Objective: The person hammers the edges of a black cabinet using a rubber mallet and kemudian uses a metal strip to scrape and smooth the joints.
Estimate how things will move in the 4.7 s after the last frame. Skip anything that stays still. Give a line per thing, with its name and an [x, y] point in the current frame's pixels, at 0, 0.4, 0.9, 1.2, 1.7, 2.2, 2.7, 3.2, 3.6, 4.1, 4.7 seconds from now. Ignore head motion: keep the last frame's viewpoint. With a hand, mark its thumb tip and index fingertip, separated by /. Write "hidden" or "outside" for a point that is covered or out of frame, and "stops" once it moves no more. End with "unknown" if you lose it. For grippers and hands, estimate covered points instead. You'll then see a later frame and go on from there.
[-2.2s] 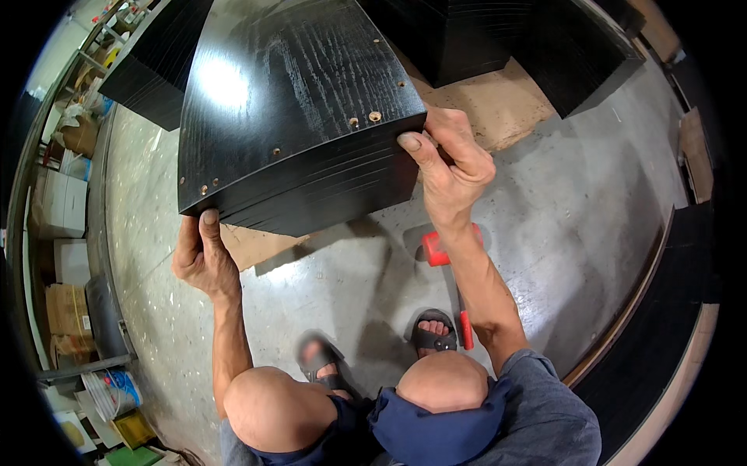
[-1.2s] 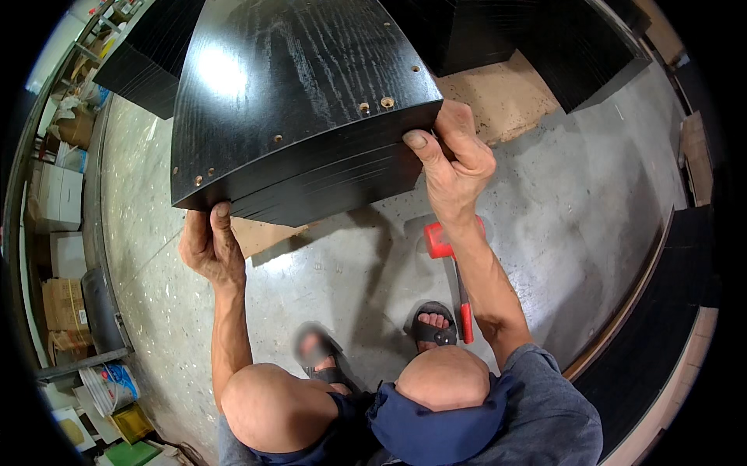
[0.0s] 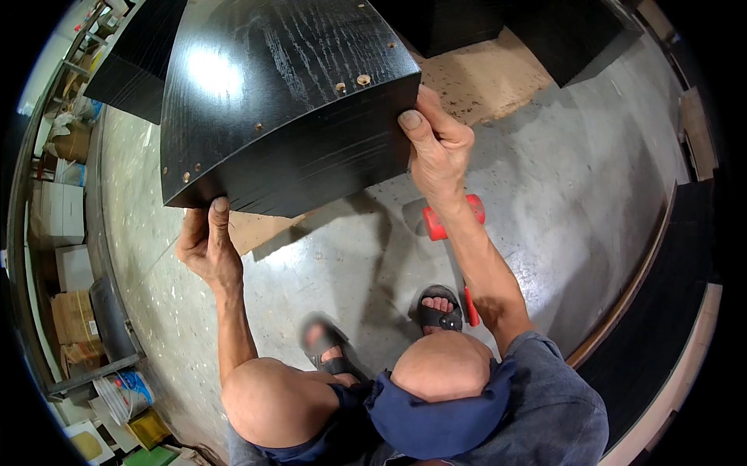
left hand: [222, 200]/[212, 184] [220, 203]/[206, 187] [241, 199]/[228, 182] [239, 199]/[230, 187] [231, 200]/[229, 206] [220, 208]/[209, 192] [217, 207]/[206, 197] [214, 205]/[215, 209] [207, 210]/[199, 212] [221, 210]/[215, 211] [255, 216]/[248, 234]
right hand: [402, 118]/[404, 84] [405, 117]/[403, 84] [383, 139]/[398, 92] [383, 136]/[400, 97] [388, 137]/[402, 106] [393, 132]/[406, 104] [393, 128]/[406, 103] [399, 135]/[406, 110] [422, 196]/[420, 186] [439, 202]/[439, 192] [392, 167]/[398, 148]

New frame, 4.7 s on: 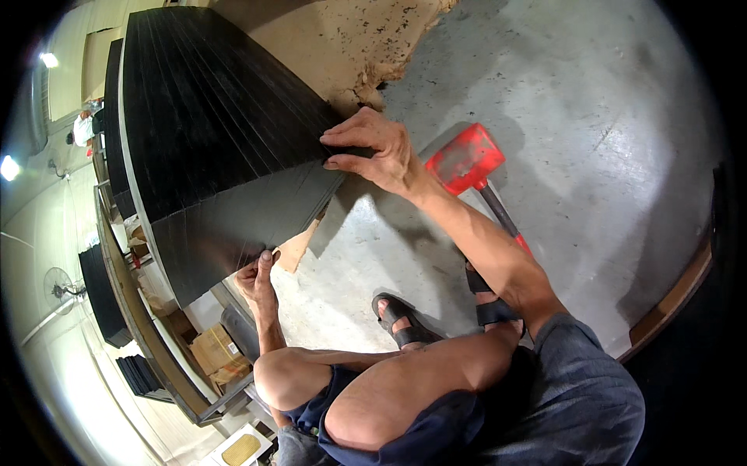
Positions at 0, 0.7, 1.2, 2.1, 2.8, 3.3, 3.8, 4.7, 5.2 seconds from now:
red rubber mallet: [477, 182] [477, 182] [477, 182] [477, 182] [477, 182] [477, 182] [477, 182] [444, 224] [422, 230]
left hand: [265, 251]/[273, 262] [278, 248]/[282, 247] [288, 247]/[290, 248] [217, 288]/[198, 272] [200, 285]/[190, 272] [203, 284]/[196, 273] [241, 274]/[212, 270] [322, 271]/[306, 257] [221, 262]/[199, 253]
right hand: [332, 165]/[329, 139] [338, 173]/[335, 145] [341, 159]/[334, 142] [252, 194]/[217, 157] [201, 178]/[177, 157] [217, 155]/[205, 140] [295, 123]/[271, 74] [500, 245]/[504, 229] [258, 126]/[249, 78]

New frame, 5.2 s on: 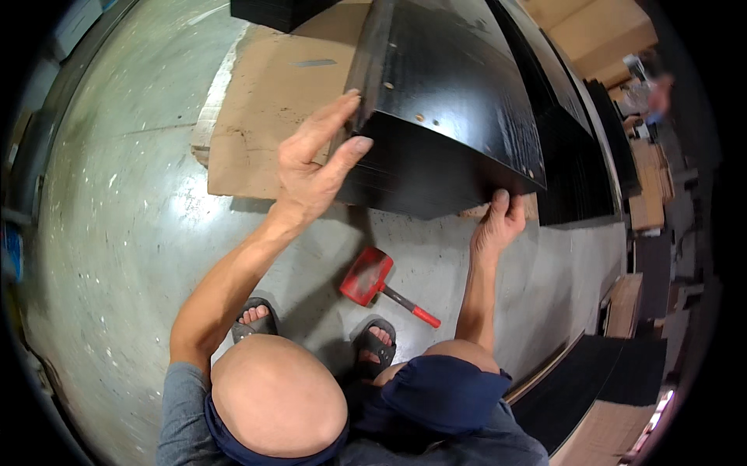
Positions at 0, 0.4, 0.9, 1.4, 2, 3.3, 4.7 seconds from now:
red rubber mallet: [381, 285] [381, 285] [381, 285] [381, 285] [369, 286] [420, 253] [399, 268]
left hand: [363, 142]/[356, 101] [367, 140]/[359, 109] [352, 140]/[344, 114] [324, 131]/[320, 112] [331, 184]/[325, 156] [341, 195]/[333, 176] [312, 194]/[311, 185]
right hand: [501, 191]/[509, 175] [518, 191]/[510, 183] [513, 196]/[508, 181] [514, 198]/[501, 184] [370, 298]/[378, 285] [424, 259]/[432, 249] [401, 275]/[406, 261]

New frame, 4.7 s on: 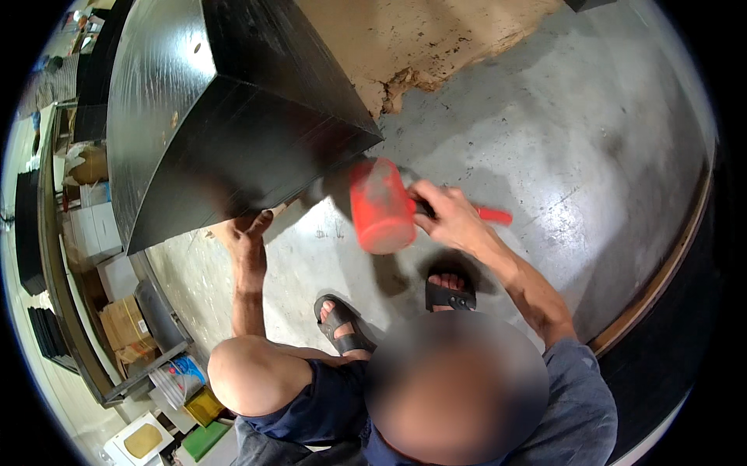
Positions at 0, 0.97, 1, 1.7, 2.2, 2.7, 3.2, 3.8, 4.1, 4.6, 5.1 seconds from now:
red rubber mallet: [406, 207] [440, 130] [438, 132] [431, 115] [428, 110] [452, 84] [351, 261] [292, 273] [277, 284] [256, 289] [253, 277]
left hand: [266, 215]/[264, 206] [263, 209]/[253, 199] [261, 210]/[253, 201] [219, 223]/[206, 205] [220, 224]/[208, 206] [193, 237]/[160, 210] [321, 290]/[321, 268] [307, 277]/[310, 274] [285, 289]/[296, 291] [271, 288]/[255, 275] [278, 275]/[259, 257]
right hand: [414, 214]/[410, 194] [441, 140]/[443, 152] [439, 140]/[442, 153] [431, 121]/[429, 128] [426, 122]/[428, 129] [454, 104]/[444, 112] [366, 277]/[367, 254] [345, 291]/[329, 287] [377, 226]/[370, 216] [387, 261]/[393, 249] [400, 267]/[406, 254]

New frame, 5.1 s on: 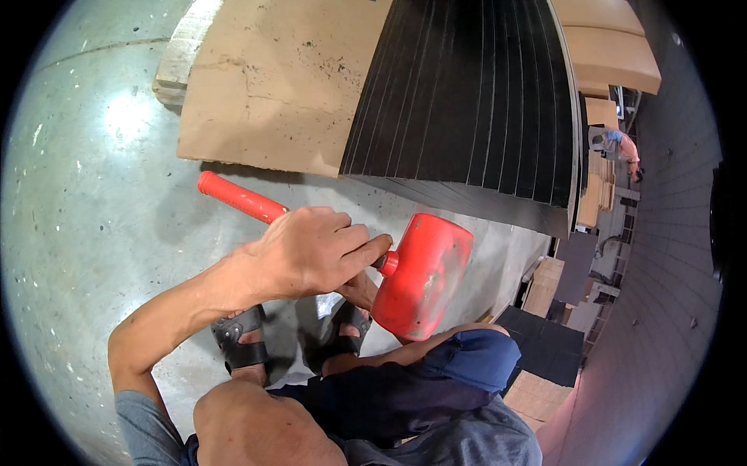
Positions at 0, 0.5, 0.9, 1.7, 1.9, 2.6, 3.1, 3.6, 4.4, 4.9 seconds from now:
red rubber mallet: [391, 263] [402, 257] [371, 249] [338, 241] [312, 237] [313, 216] [332, 213] [353, 228] [272, 247] [220, 169]
left hand: [352, 262]/[385, 239] [360, 264]/[395, 234] [337, 259]/[363, 232] [310, 246]/[327, 230] [291, 237]/[300, 225] [280, 221]/[297, 208] [297, 221]/[312, 211] [323, 228]/[335, 218] [255, 261]/[263, 247] [213, 223]/[209, 213]
right hand: [325, 283]/[324, 272] [323, 280]/[318, 271] [316, 281]/[316, 273] [318, 279]/[311, 271] [314, 285]/[312, 273] [314, 290]/[311, 280] [311, 291]/[307, 280] [309, 292]/[304, 280] [425, 248]/[419, 240] [641, 157]/[639, 137]

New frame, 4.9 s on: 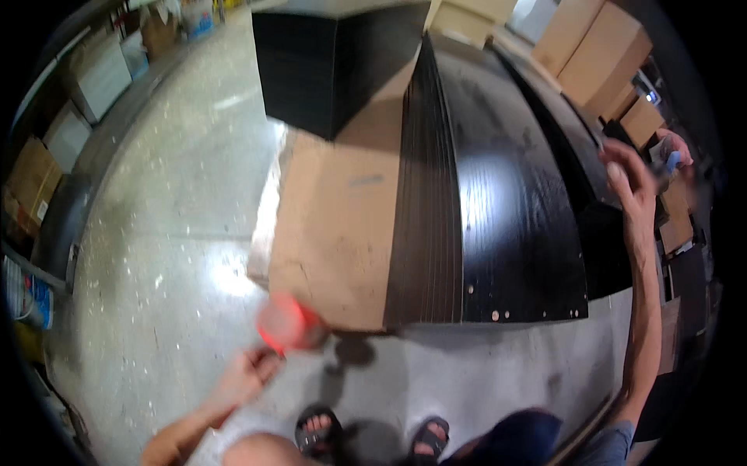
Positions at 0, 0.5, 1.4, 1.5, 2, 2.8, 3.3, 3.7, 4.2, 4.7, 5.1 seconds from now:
red rubber mallet: [284, 332] [212, 285] [338, 353] [338, 353] [345, 346] [344, 330] [343, 330] [337, 352] [343, 350] [328, 341] [343, 338]
left hand: [279, 363]/[280, 358] [224, 291]/[242, 303] [342, 349]/[354, 357] [345, 349]/[358, 358] [348, 341]/[361, 355] [351, 335]/[362, 353] [353, 335]/[365, 351] [341, 348]/[353, 359] [347, 345]/[358, 358] [338, 350]/[350, 366] [354, 346]/[367, 363]
right hand: [613, 168]/[607, 146] [449, 261]/[423, 212] [451, 258]/[430, 216] [452, 257]/[430, 216] unknown

